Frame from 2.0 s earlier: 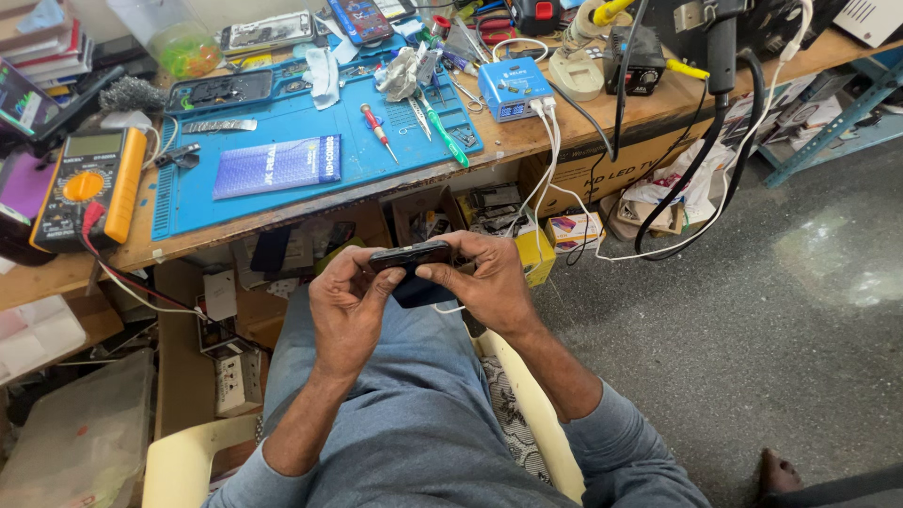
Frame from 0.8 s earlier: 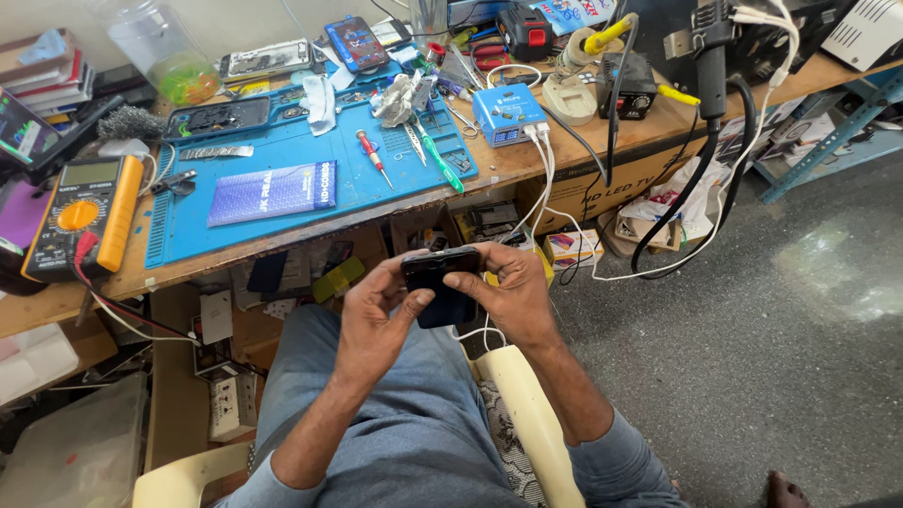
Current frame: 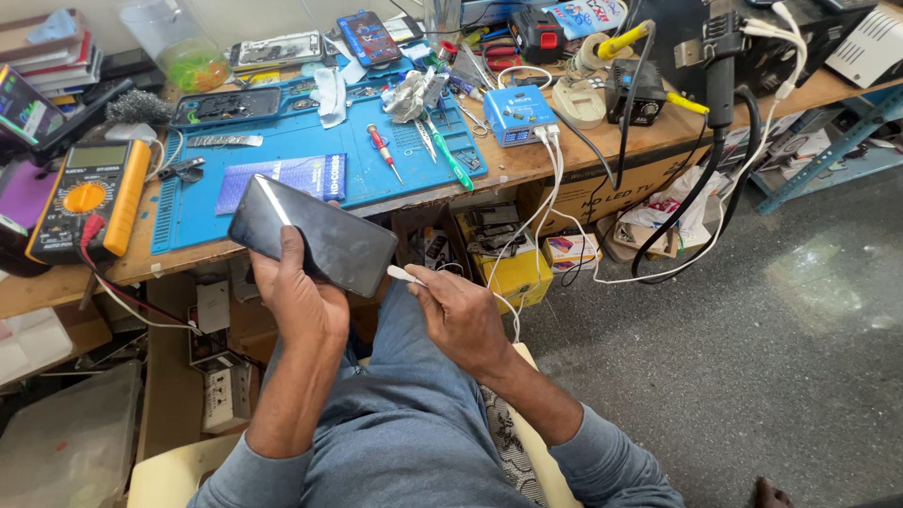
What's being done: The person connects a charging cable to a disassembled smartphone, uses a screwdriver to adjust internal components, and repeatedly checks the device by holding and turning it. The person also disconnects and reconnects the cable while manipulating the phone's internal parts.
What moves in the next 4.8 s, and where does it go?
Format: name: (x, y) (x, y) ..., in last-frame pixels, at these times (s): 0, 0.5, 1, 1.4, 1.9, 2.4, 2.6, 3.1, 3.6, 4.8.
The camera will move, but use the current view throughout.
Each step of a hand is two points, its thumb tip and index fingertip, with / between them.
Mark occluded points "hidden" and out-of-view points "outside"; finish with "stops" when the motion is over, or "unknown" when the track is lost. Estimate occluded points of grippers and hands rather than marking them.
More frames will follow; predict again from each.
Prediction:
black smartphone with open back: (313, 236) (271, 217) (76, 188) (311, 321) (354, 343) (366, 340) (372, 341) (377, 343) stops
white charging cable: (505, 303) (497, 294) (467, 261) (483, 265) stops
left hand: (288, 231)/(272, 207) (237, 203)/(224, 180) (6, 166)/(37, 139) (290, 285)/(338, 252) (311, 301)/(372, 278) (328, 301)/(373, 280) (337, 303)/(379, 281) (342, 303)/(390, 302) (348, 304)/(395, 298) (341, 301)/(384, 295)
right hand: (412, 288)/(411, 265) (400, 290)/(400, 273) (418, 301)/(415, 298) (513, 289)/(504, 252) (378, 315)/(355, 293) (386, 311)/(358, 287) (388, 314)/(357, 288) (403, 313)/(370, 280) (402, 311)/(374, 277) (383, 314)/(376, 293)

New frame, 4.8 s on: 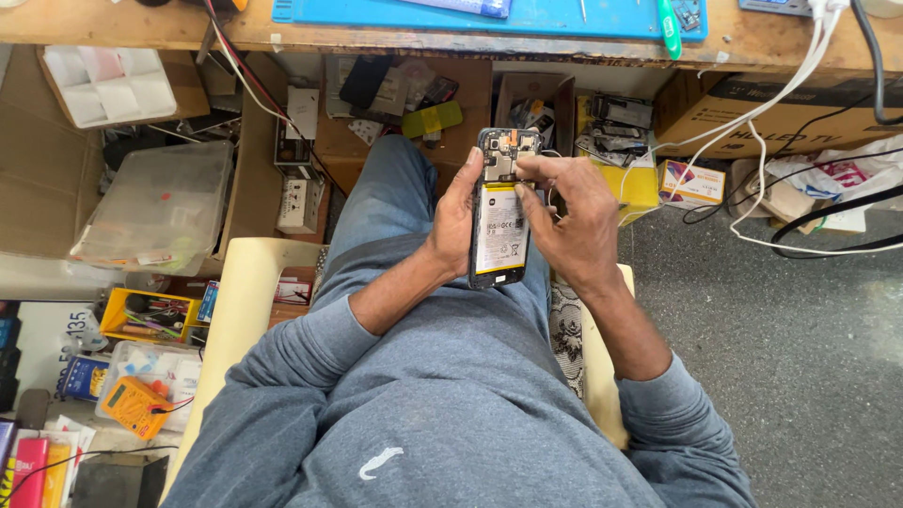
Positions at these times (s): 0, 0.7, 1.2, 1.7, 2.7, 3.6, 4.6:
black smartphone with open back: (502, 209) (500, 212) (502, 216) (505, 214) (489, 233) (497, 236) (498, 238)
left hand: (472, 155)/(522, 165) (476, 161)/(525, 171) (480, 163)/(528, 175) (480, 158)/(534, 164) (463, 178)/(495, 182) (494, 221)/(503, 194) (490, 224)/(504, 196)
right hand: (521, 187)/(528, 160) (516, 197)/(511, 148) (516, 196)/(517, 146) (539, 199)/(536, 143) (496, 237)/(495, 210) (518, 233)/(544, 174) (509, 225)/(542, 156)

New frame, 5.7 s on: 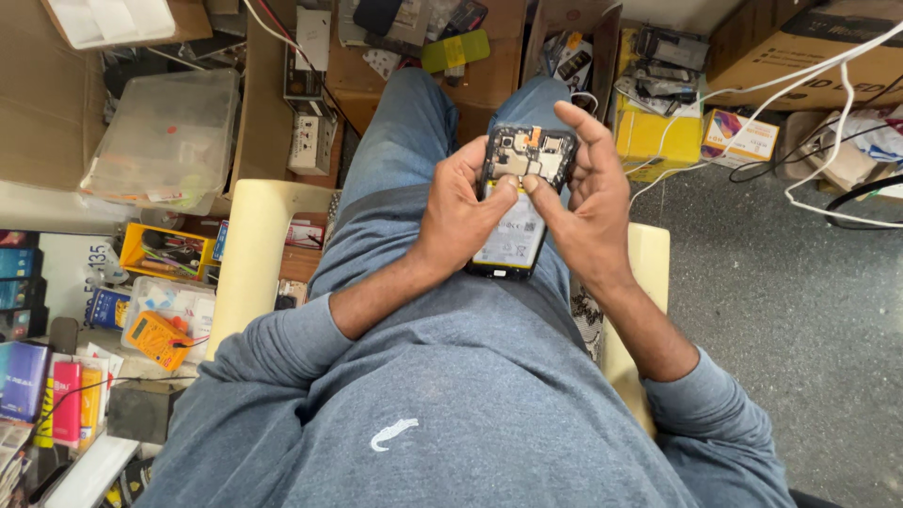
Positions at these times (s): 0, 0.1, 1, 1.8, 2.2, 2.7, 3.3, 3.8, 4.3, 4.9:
black smartphone with open back: (519, 202) (519, 201) (513, 197) (521, 197) (521, 196) (519, 201) (519, 197) (490, 96) (510, 93) (525, 61)
left hand: (518, 185)/(528, 163) (518, 182)/(528, 160) (513, 178)/(524, 150) (529, 179)/(530, 155) (536, 175)/(534, 148) (535, 176)/(532, 152) (530, 173)/(529, 142) (471, 90)/(476, 31) (448, 38)/outside (427, 7)/outside
right hand: (529, 181)/(562, 109) (532, 181)/(561, 106) (545, 179)/(564, 110) (541, 175)/(565, 116) (545, 176)/(566, 113) (539, 178)/(561, 123) (549, 172)/(570, 104) (501, 198)/(522, 119) (508, 179)/(523, 115) (522, 172)/(554, 93)

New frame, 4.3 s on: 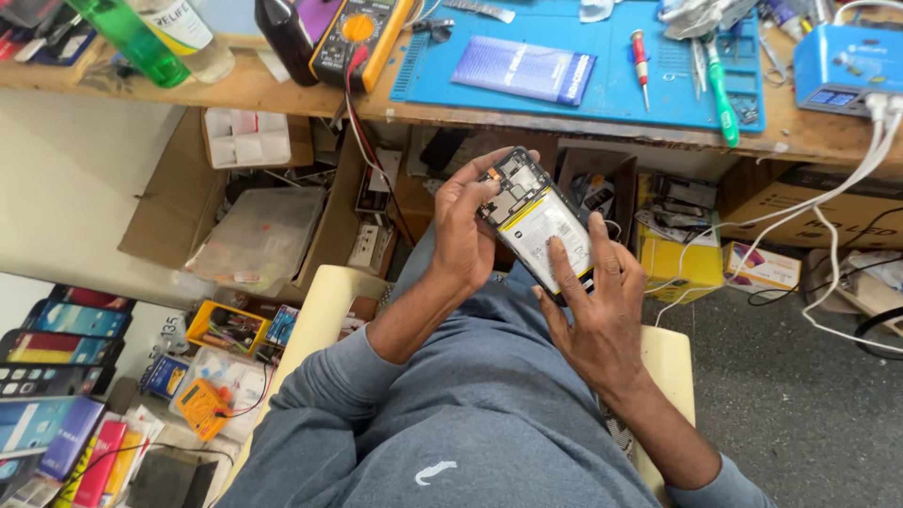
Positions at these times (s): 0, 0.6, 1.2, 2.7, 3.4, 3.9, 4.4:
black smartphone with open back: (542, 226) (553, 205) (480, 199) (681, 210) (563, 195) (522, 197) (487, 180)
white charging cable: (686, 250) (686, 250) (714, 252) (673, 217) (587, 261) (628, 319) (763, 398)
left hand: (495, 187)/(516, 152) (484, 171)/(525, 131) (492, 236)/(510, 217) (667, 250)/(683, 247) (560, 212)/(575, 209) (524, 222)/(532, 205) (493, 209)/(505, 192)
right hand: (540, 292)/(553, 243) (552, 287)/(577, 228) (793, 265)/(782, 262) (717, 364)/(672, 345) (787, 367)/(785, 353) (817, 287)/(807, 263) outside

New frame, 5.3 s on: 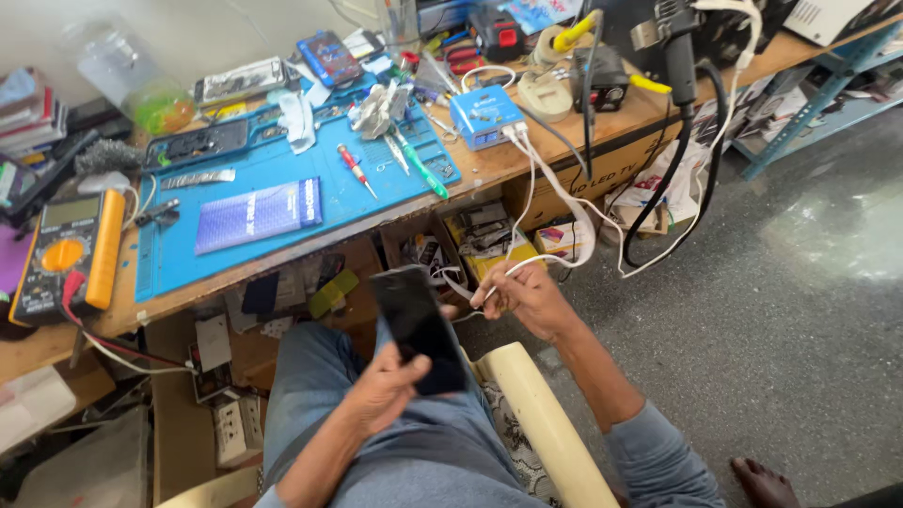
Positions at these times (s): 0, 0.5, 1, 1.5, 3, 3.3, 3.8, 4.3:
black smartphone with open back: (419, 330) (433, 343) (224, 258) (367, 378) (318, 339) (304, 342) (302, 334) (373, 296)
white charging cable: (581, 260) (430, 429) (374, 318) (455, 386) (469, 311) (486, 329) (472, 331) (454, 365)
left hand: (427, 363)/(443, 323) (438, 378)/(459, 343) (258, 295)/(267, 264) (365, 391)/(380, 370) (337, 354)/(339, 346) (344, 356)/(331, 340) (348, 353)/(340, 331) (384, 345)/(375, 320)
right hand: (493, 273)/(483, 288) (508, 251)/(476, 253) (609, 388)/(580, 360) outside (384, 377)/(379, 358) (391, 375)/(386, 360) (389, 376)/(389, 356) (407, 337)/(401, 310)

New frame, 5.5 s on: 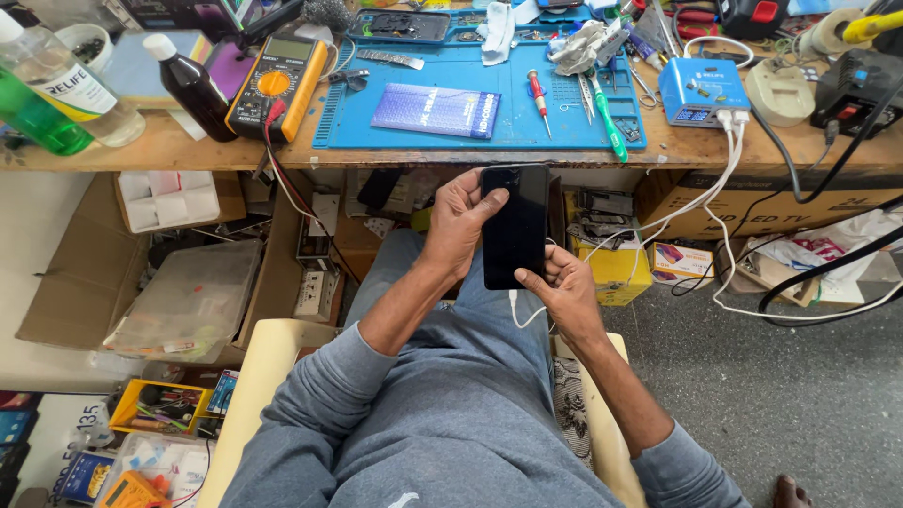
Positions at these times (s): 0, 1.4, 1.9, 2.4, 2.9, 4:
black smartphone with open back: (515, 227) (552, 264) (556, 271) (554, 276) (541, 284) (436, 74)
white charging cable: (543, 309) (543, 309) (543, 309) (543, 309) (543, 309) (500, 228)
left hand: (507, 192)/(512, 170) (546, 246)/(548, 234) (550, 255)/(549, 239) (546, 255)/(546, 242) (536, 254)/(534, 245) (441, 10)/(443, 15)
right hand: (515, 274)/(518, 254) (563, 255)/(569, 238) (564, 260)/(570, 245) (563, 259)/(569, 246) (552, 264)/(562, 241) (509, 69)/(516, 47)

